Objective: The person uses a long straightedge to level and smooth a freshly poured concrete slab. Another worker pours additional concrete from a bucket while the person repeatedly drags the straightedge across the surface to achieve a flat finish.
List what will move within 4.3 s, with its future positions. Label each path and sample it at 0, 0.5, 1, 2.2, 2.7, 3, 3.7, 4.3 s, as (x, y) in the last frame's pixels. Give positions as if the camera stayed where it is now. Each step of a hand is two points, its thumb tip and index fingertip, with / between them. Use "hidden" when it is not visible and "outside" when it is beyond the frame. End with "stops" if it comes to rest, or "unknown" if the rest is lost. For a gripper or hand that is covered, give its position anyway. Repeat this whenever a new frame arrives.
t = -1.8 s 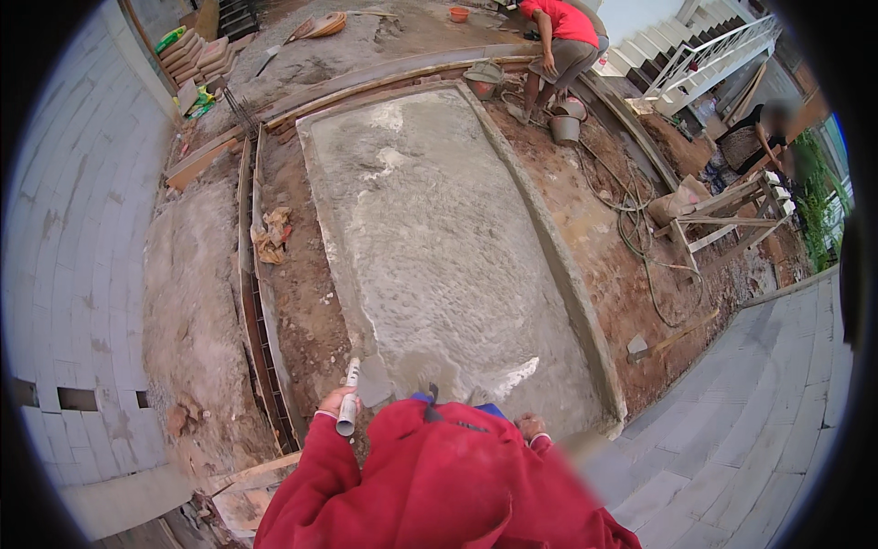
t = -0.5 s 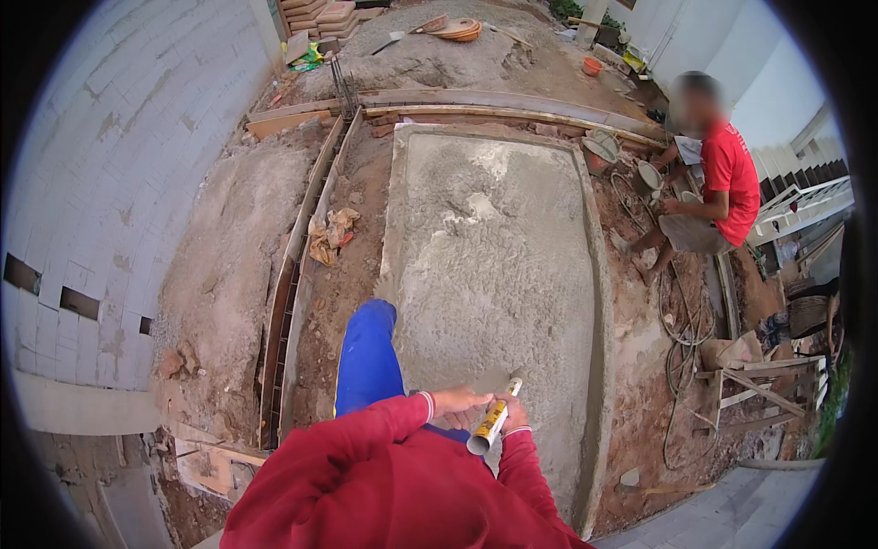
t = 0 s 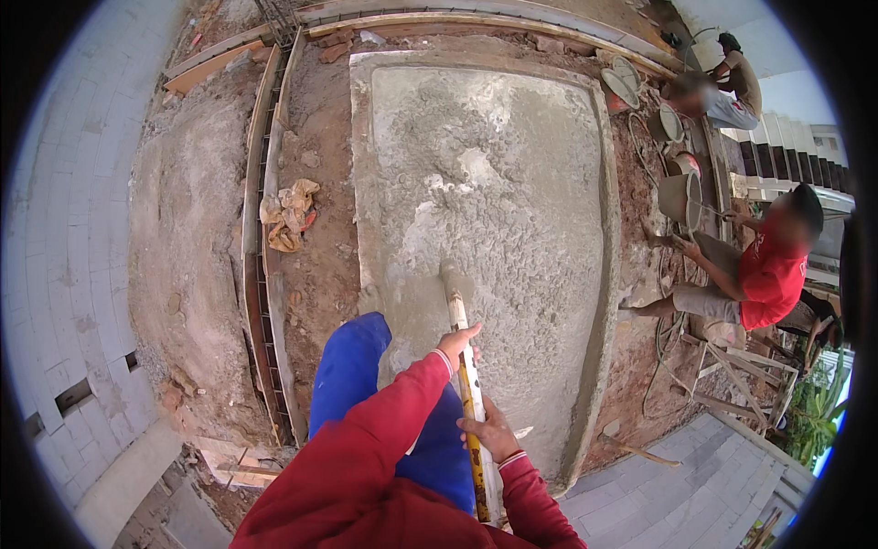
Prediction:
hoe with white and yellow handle: (466, 377) (432, 243) (417, 120) (394, 130) (483, 271) (506, 290) (476, 193) (516, 265)
left hand: (473, 326)/(471, 338) (442, 227)/(438, 229) (425, 136)/(413, 134) (401, 133)/(395, 135) (485, 265)/(483, 268) (528, 301)/(520, 299) (483, 198)/(476, 197) (539, 289)/(531, 286)
right hand: (463, 422)/(467, 411) (453, 372)/(465, 370) (423, 201)/(429, 198) (397, 207)/(402, 208) (528, 340)/(532, 329) (536, 385)/(542, 379) (496, 270)/(501, 261) (533, 365)/(537, 360)

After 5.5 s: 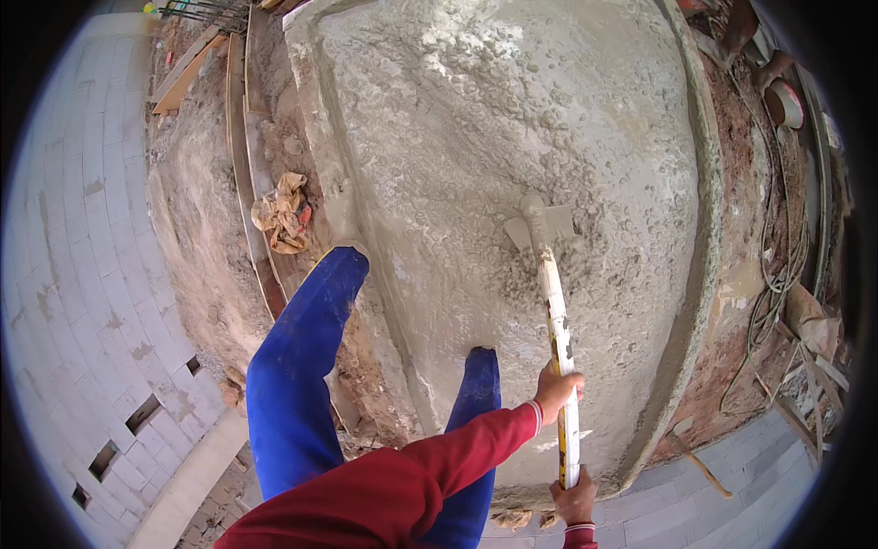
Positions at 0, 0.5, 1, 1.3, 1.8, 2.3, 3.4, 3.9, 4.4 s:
hoe with white and yellow handle: (558, 334) (331, 68) (390, 200) (490, 313) (386, 121) (351, 157) (364, 85) (409, 212) (355, 112)
left hand: (579, 373)/(571, 361) (347, 74)/(342, 76) (405, 202)/(402, 201) (509, 316)/(505, 317) (407, 149)/(397, 144) (367, 164)/(364, 166) (387, 227)/(383, 228) (432, 364)/(429, 364) (379, 233)/(376, 237)
right hand: (555, 479)/(566, 471) (330, 186)/(351, 177) (417, 327)/(432, 314) (540, 434)/(552, 419) (397, 282)/(415, 268) (362, 289)/(382, 273) (345, 86)/(352, 83) (387, 216)/(393, 215) (346, 101)/(347, 103)

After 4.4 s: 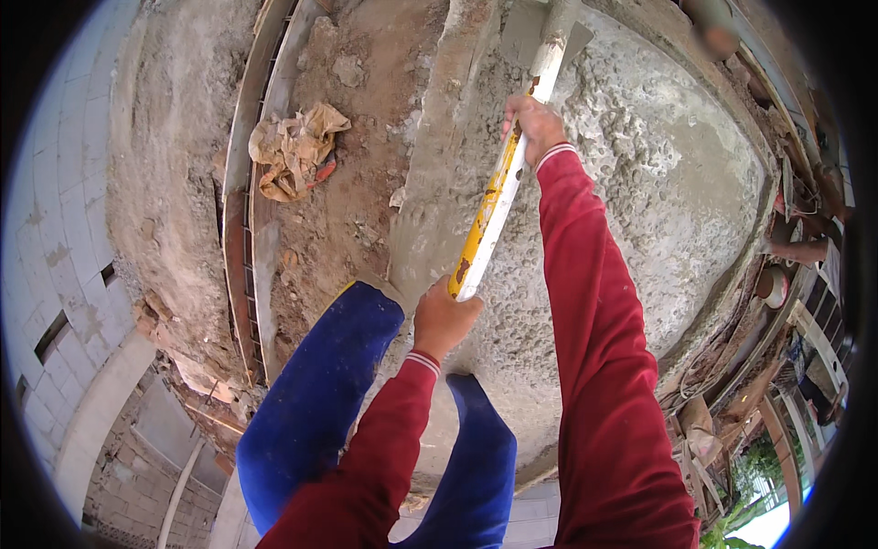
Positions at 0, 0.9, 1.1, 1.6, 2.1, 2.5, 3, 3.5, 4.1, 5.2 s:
hoe with white and yellow handle: (520, 137) (505, 171) (504, 248) (506, 196) (513, 154) (528, 283) (582, 381) (507, 153) (518, 324) (489, 327)
left hand: (477, 302)/(460, 294) (485, 334)/(470, 327) (489, 402)/(476, 394) (494, 363)/(481, 357) (483, 321)/(473, 314) (504, 431)/(493, 427) (499, 492)/(491, 476) (475, 332)/(468, 324) (483, 462)/(470, 454) (483, 288)/(475, 282)
right hand: (508, 106)/(509, 111) (493, 143)/(496, 148) (487, 229)/(490, 230) (492, 174)/(493, 179) (504, 120)/(505, 123) (515, 245)/(512, 247) (569, 368)/(573, 363) (492, 125)/(493, 131) (504, 314)/(512, 305) (487, 443)/(491, 429)

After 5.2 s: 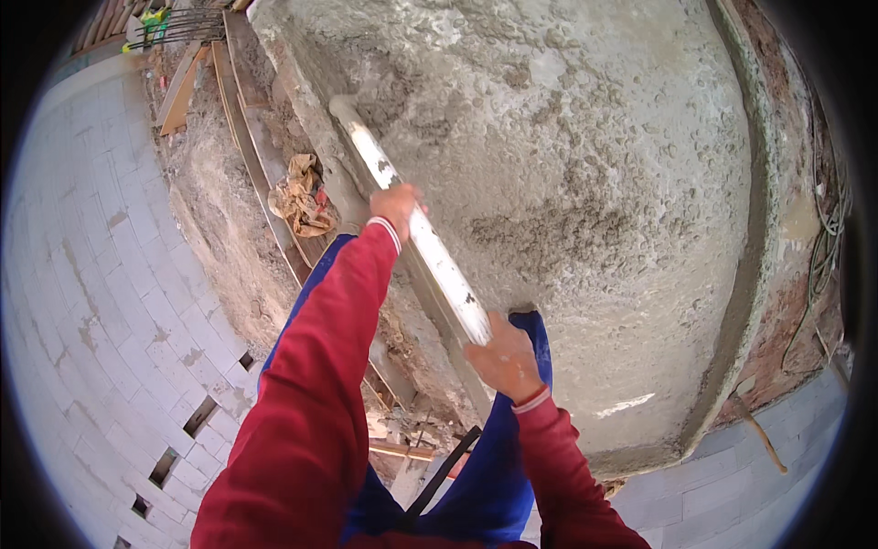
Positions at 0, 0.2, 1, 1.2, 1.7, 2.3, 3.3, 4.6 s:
hoe with white and yellow handle: (405, 209) (497, 290) (347, 148) (371, 169) (512, 317) (343, 126) (586, 354) (526, 326)
left hand: (411, 185)/(408, 186) (504, 252)/(499, 257) (359, 124)/(349, 129) (377, 137)/(369, 146) (521, 288)/(519, 290) (348, 100)/(339, 106) (607, 350)/(579, 338) (543, 304)/(536, 305)
right hand: (466, 344)/(479, 327) (599, 436)/(611, 422) (347, 279)/(367, 275) (388, 309)/(410, 304) (598, 462)/(612, 446) (375, 261)/(395, 254) (634, 506)/(646, 493) (605, 456)/(620, 442)

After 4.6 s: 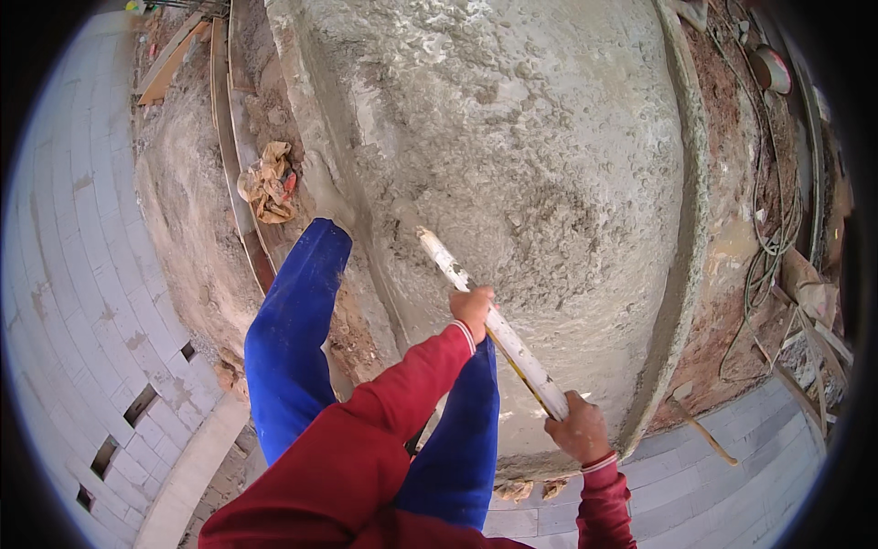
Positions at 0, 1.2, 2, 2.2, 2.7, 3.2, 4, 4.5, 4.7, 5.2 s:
hoe with white and yellow handle: (477, 305) (545, 241) (549, 347) (567, 258) (520, 170) (592, 318) (331, 57) (379, 168) (411, 228) (504, 327)
left hand: (491, 290)/(486, 291) (564, 261)/(559, 247) (566, 369)/(558, 350) (580, 273)/(578, 271) (522, 140)/(516, 140) (607, 330)/(598, 322) (344, 46)/(334, 45) (379, 156)/(369, 156) (423, 219)/(414, 217) (507, 335)/(506, 326)
right hand: (554, 420)/(566, 408) (488, 355)/(501, 347) (513, 459)/(523, 455) (519, 376)/(531, 370) (518, 311)/(526, 290) (587, 458)/(596, 452) (341, 161)/(351, 153) (375, 281)/(384, 279) (441, 349)/(452, 346) (498, 456)/(519, 442)

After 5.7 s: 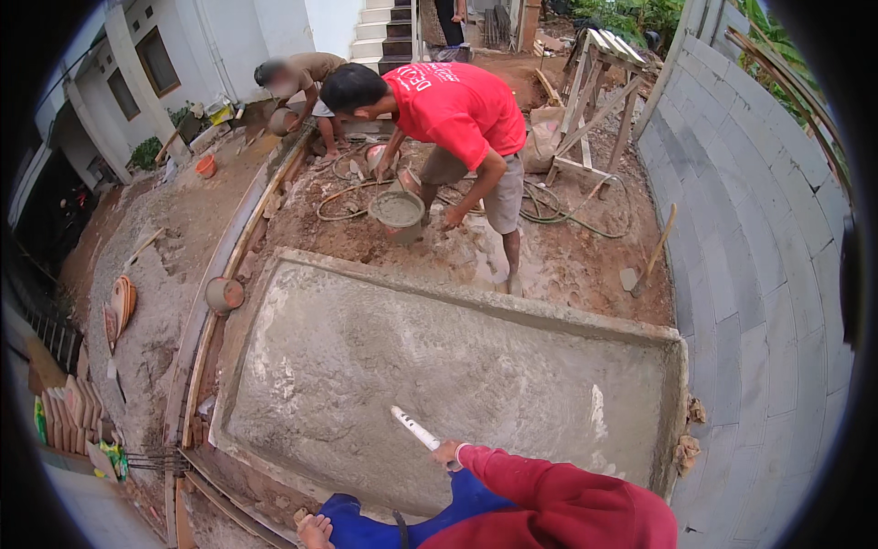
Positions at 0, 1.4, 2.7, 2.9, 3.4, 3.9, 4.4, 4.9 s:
hoe with white and yellow handle: (425, 438) (576, 502) hidden hidden hidden hidden hidden (183, 246)
left hand: (312, 515)/(313, 512) (312, 500)/(311, 498) (237, 459)/(238, 459) (201, 470)/(201, 469) (240, 493)/(242, 490) (177, 382)/(179, 382) (170, 365)/(172, 365) (158, 303)/(159, 303)
right hand: (431, 457)/(439, 461) (573, 517)/(574, 517) (344, 393)/(350, 390) (263, 356)/(267, 354) (298, 374)/(301, 373) (227, 295)/(230, 297) (186, 262)/(188, 265) (212, 276)/(216, 279)

